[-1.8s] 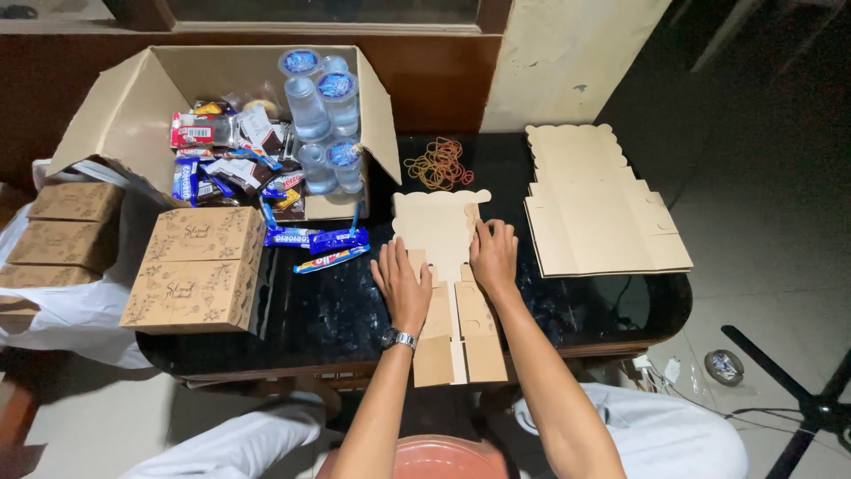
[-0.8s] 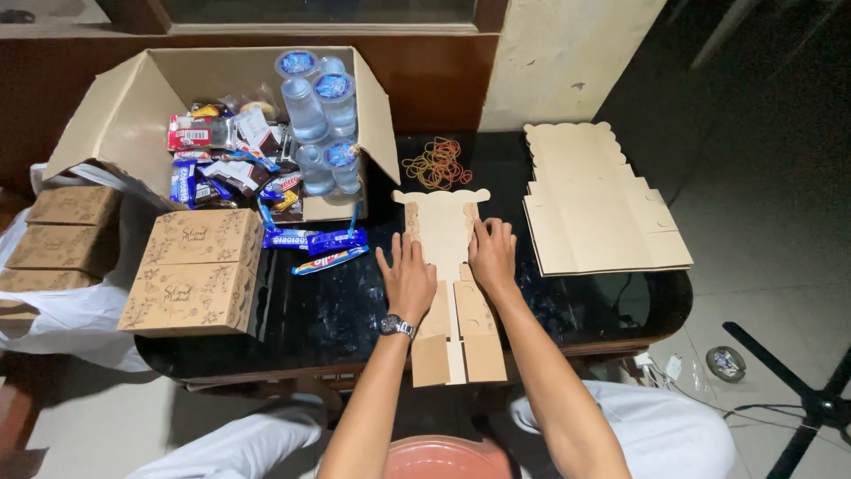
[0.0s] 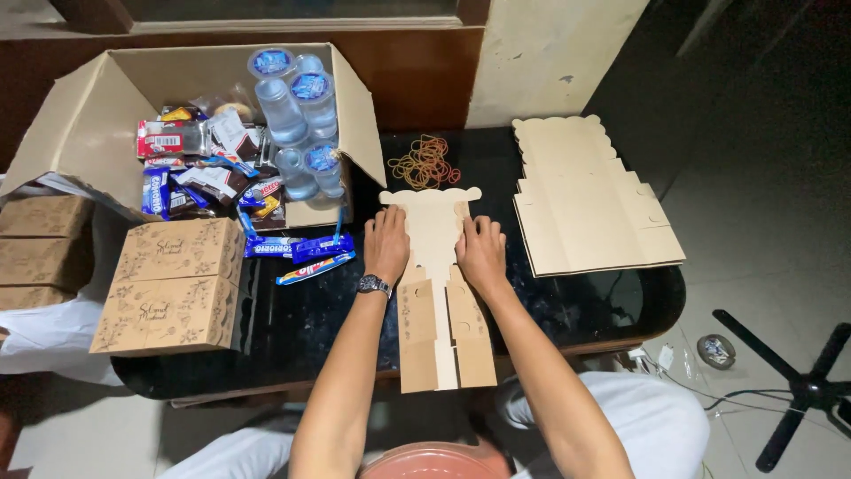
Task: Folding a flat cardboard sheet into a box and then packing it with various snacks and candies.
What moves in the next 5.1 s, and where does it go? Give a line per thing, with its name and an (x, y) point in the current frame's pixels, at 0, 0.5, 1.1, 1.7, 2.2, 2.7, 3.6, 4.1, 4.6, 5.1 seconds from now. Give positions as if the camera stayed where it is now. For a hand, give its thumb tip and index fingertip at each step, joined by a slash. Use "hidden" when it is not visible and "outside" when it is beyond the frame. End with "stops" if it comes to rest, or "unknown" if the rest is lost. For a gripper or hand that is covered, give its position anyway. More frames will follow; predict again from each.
right hand: (463, 237)/(466, 221) (454, 230)/(463, 201) (482, 206)/(485, 194) (468, 205)/(462, 190) (465, 208)/(460, 191) (467, 207)/(461, 191) (466, 209)/(461, 194) (464, 206)/(461, 196) (463, 207)/(458, 188) (458, 211)/(457, 187)

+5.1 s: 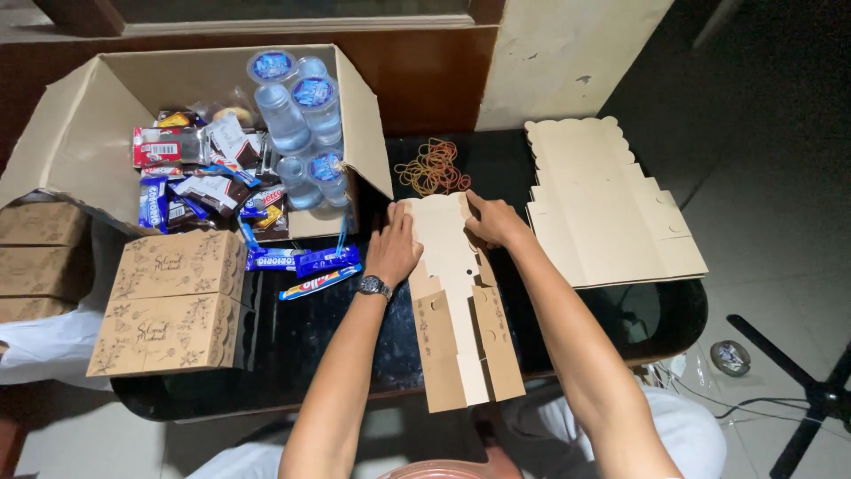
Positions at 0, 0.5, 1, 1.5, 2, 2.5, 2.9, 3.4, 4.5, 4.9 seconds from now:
left hand: (415, 244)/(409, 224) (412, 232)/(409, 216) (450, 416)/(447, 381) (444, 399)/(446, 374) (450, 393)/(443, 356) (453, 394)/(425, 348) (441, 394)/(423, 348) (425, 392)/(422, 353) (410, 338)/(413, 328) (446, 344)/(422, 334)
right hand: (467, 223)/(467, 197) (482, 243)/(480, 225) (486, 330)/(489, 311) (491, 363)/(479, 347) (488, 360)/(470, 331) (483, 337)/(490, 330) (508, 345)/(497, 332) (498, 387)/(482, 348) (490, 326)/(494, 308) (466, 337)/(486, 324)

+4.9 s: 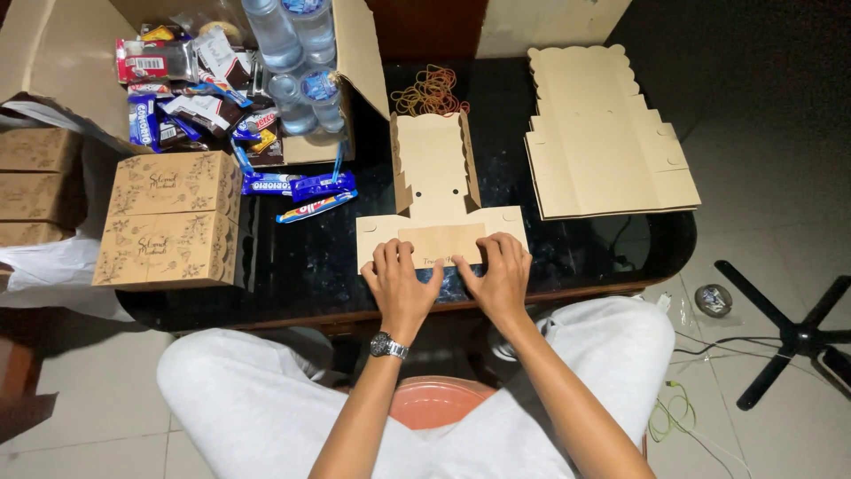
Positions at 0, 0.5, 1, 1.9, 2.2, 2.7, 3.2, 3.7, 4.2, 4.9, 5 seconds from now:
left hand: (437, 265)/(414, 255) (424, 265)/(405, 256) (410, 269)/(403, 254) (425, 290)/(416, 280) (479, 312)/(462, 307) (499, 258)/(489, 258) (493, 232)/(489, 238) (493, 239)/(493, 242) stops
right hand: (457, 259)/(477, 247) (468, 262)/(482, 244) (489, 262)/(496, 244) (519, 257)/(537, 233) (521, 253)/(528, 237) (516, 250)/(512, 249) (507, 243)/(498, 243) (499, 244)/(496, 246) stops

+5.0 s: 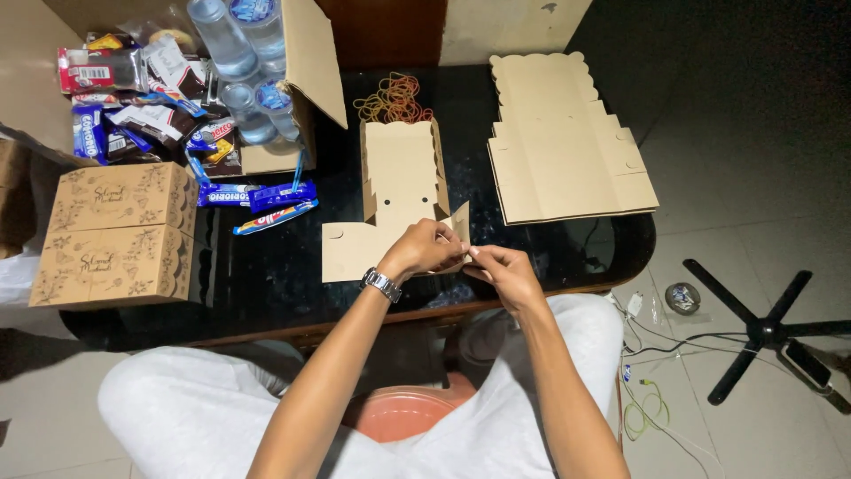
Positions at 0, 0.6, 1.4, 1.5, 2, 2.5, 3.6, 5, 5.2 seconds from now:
left hand: (457, 249)/(457, 246) (456, 241)/(457, 241) (338, 269)/(321, 252) (350, 271)/(332, 250) (359, 268)/(358, 255) (382, 264)/(369, 246) stops
right hand: (464, 248)/(463, 252) (451, 258)/(463, 252) (377, 271)/(392, 277) (378, 268)/(383, 273) (380, 263)/(381, 258) (384, 258)/(382, 259) (386, 264)/(382, 258) stops

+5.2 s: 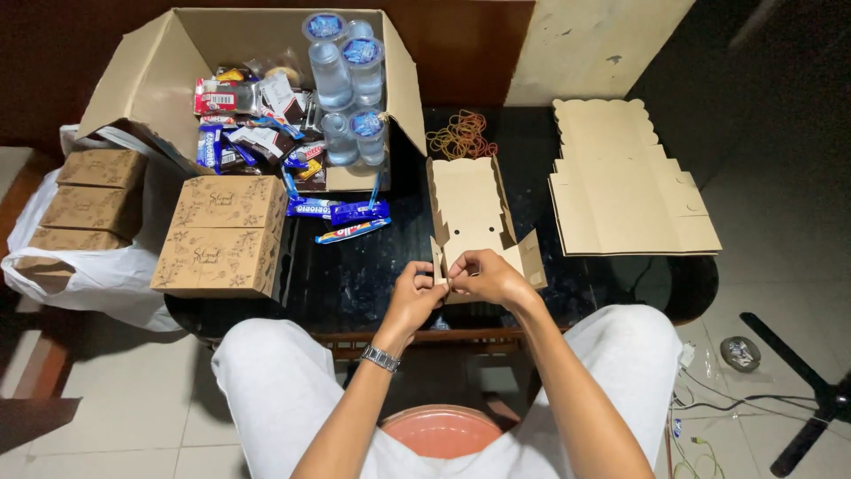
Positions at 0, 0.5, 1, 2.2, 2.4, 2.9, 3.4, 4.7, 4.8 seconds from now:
left hand: (449, 288)/(436, 270) (451, 284)/(435, 270) (452, 290)/(443, 282) (448, 291)/(441, 286) (446, 292)/(440, 280) (440, 289)/(434, 280) (438, 290)/(431, 282) (441, 290)/(435, 253) (445, 290)/(437, 253)
right hand: (451, 285)/(451, 279) (453, 286)/(455, 284) (456, 284)/(448, 283) (452, 295)/(446, 292) (453, 296)/(444, 288) (450, 293)/(437, 288) (445, 295)/(438, 294) (438, 251)/(441, 245) (436, 249)/(439, 247)

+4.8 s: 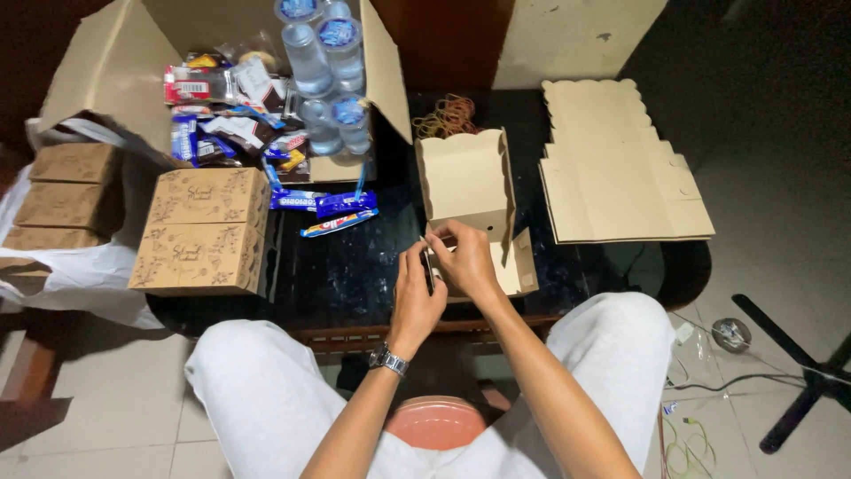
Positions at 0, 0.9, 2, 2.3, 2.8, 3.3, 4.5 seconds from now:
brown die-cut cardboard snack box sheet: (472, 225) (494, 245) (490, 244) (486, 240) (483, 241) (480, 240) (471, 245)
left hand: (435, 282)/(427, 243) (437, 283)/(439, 259) (430, 263)/(420, 248) (429, 263)/(421, 250) (433, 262)/(429, 250) (438, 257)/(429, 249) (422, 266)/(418, 254)
right hand: (427, 240)/(429, 238) (440, 259)/(447, 261) (441, 258)/(438, 254) (442, 257)/(434, 256) (434, 258)/(436, 257) (435, 259)/(433, 254) (495, 246)/(506, 255)

